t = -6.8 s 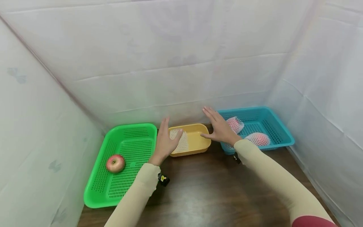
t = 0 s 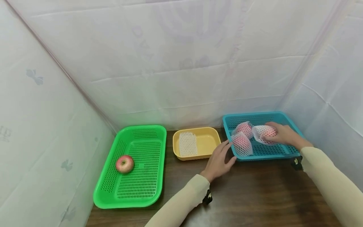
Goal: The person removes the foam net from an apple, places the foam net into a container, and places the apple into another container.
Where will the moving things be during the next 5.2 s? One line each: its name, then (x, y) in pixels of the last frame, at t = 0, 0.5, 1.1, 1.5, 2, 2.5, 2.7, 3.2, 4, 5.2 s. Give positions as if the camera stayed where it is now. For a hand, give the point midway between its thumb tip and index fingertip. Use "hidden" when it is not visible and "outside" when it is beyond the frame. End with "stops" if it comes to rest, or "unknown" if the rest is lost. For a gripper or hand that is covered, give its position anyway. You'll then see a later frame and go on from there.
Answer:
red apple: hidden (269, 135) (267, 136) (261, 138) (253, 141) (245, 144) (242, 145) (234, 149) (221, 158) (204, 170)
white foam net: hidden (265, 135) (263, 136) (258, 138) (250, 141) (242, 144) (238, 145) (230, 149) (218, 158) (201, 170)

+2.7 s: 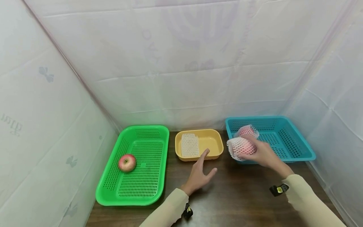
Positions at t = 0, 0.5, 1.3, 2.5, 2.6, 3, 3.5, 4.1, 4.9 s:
red apple: (244, 148) (236, 152) (223, 161) (205, 172) (205, 172) stops
white foam net: (240, 148) (232, 152) (219, 161) (202, 172) (201, 172) (199, 173) stops
left hand: (208, 159) (203, 161) (199, 164) (188, 169) (187, 169) (183, 168) stops
right hand: (236, 146) (227, 149) (214, 158) (198, 169) (197, 169) (195, 170) (194, 170) (195, 169) (197, 170)

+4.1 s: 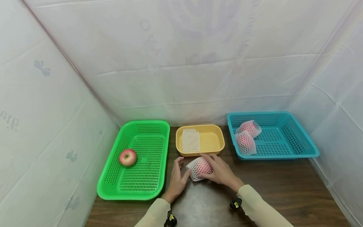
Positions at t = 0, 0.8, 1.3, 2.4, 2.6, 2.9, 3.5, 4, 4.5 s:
white foam net: (199, 169) (200, 170) (200, 171) (201, 171) (202, 171) (202, 171) (208, 169) (211, 169) (211, 170)
left hand: (183, 163) (182, 164) (181, 167) (186, 175) (187, 174) (189, 172) (199, 169) (204, 170) (202, 172)
right hand: (195, 164) (198, 166) (199, 167) (204, 166) (205, 166) (206, 166) (210, 167) (212, 168) (213, 168)

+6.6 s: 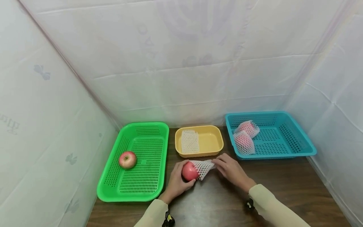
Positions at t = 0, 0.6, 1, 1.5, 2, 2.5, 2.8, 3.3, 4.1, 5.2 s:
white foam net: (203, 168) (203, 168) (204, 165) (204, 151) (203, 144) (204, 137) (205, 136) (204, 137) (207, 139) (209, 139)
right hand: (209, 165) (210, 163) (210, 158) (210, 148) (209, 146) (207, 140) (207, 138) (205, 138) (207, 146) (208, 146)

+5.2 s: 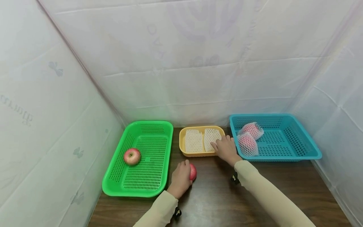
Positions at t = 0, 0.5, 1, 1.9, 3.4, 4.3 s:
red apple: (189, 173) (190, 172) (192, 171) (183, 157) (157, 141) (153, 142)
left hand: (186, 175) (187, 172) (189, 172) (180, 157) (155, 141) (150, 142)
right hand: (211, 146) (206, 145) (199, 156) (187, 159) (165, 164) (159, 167)

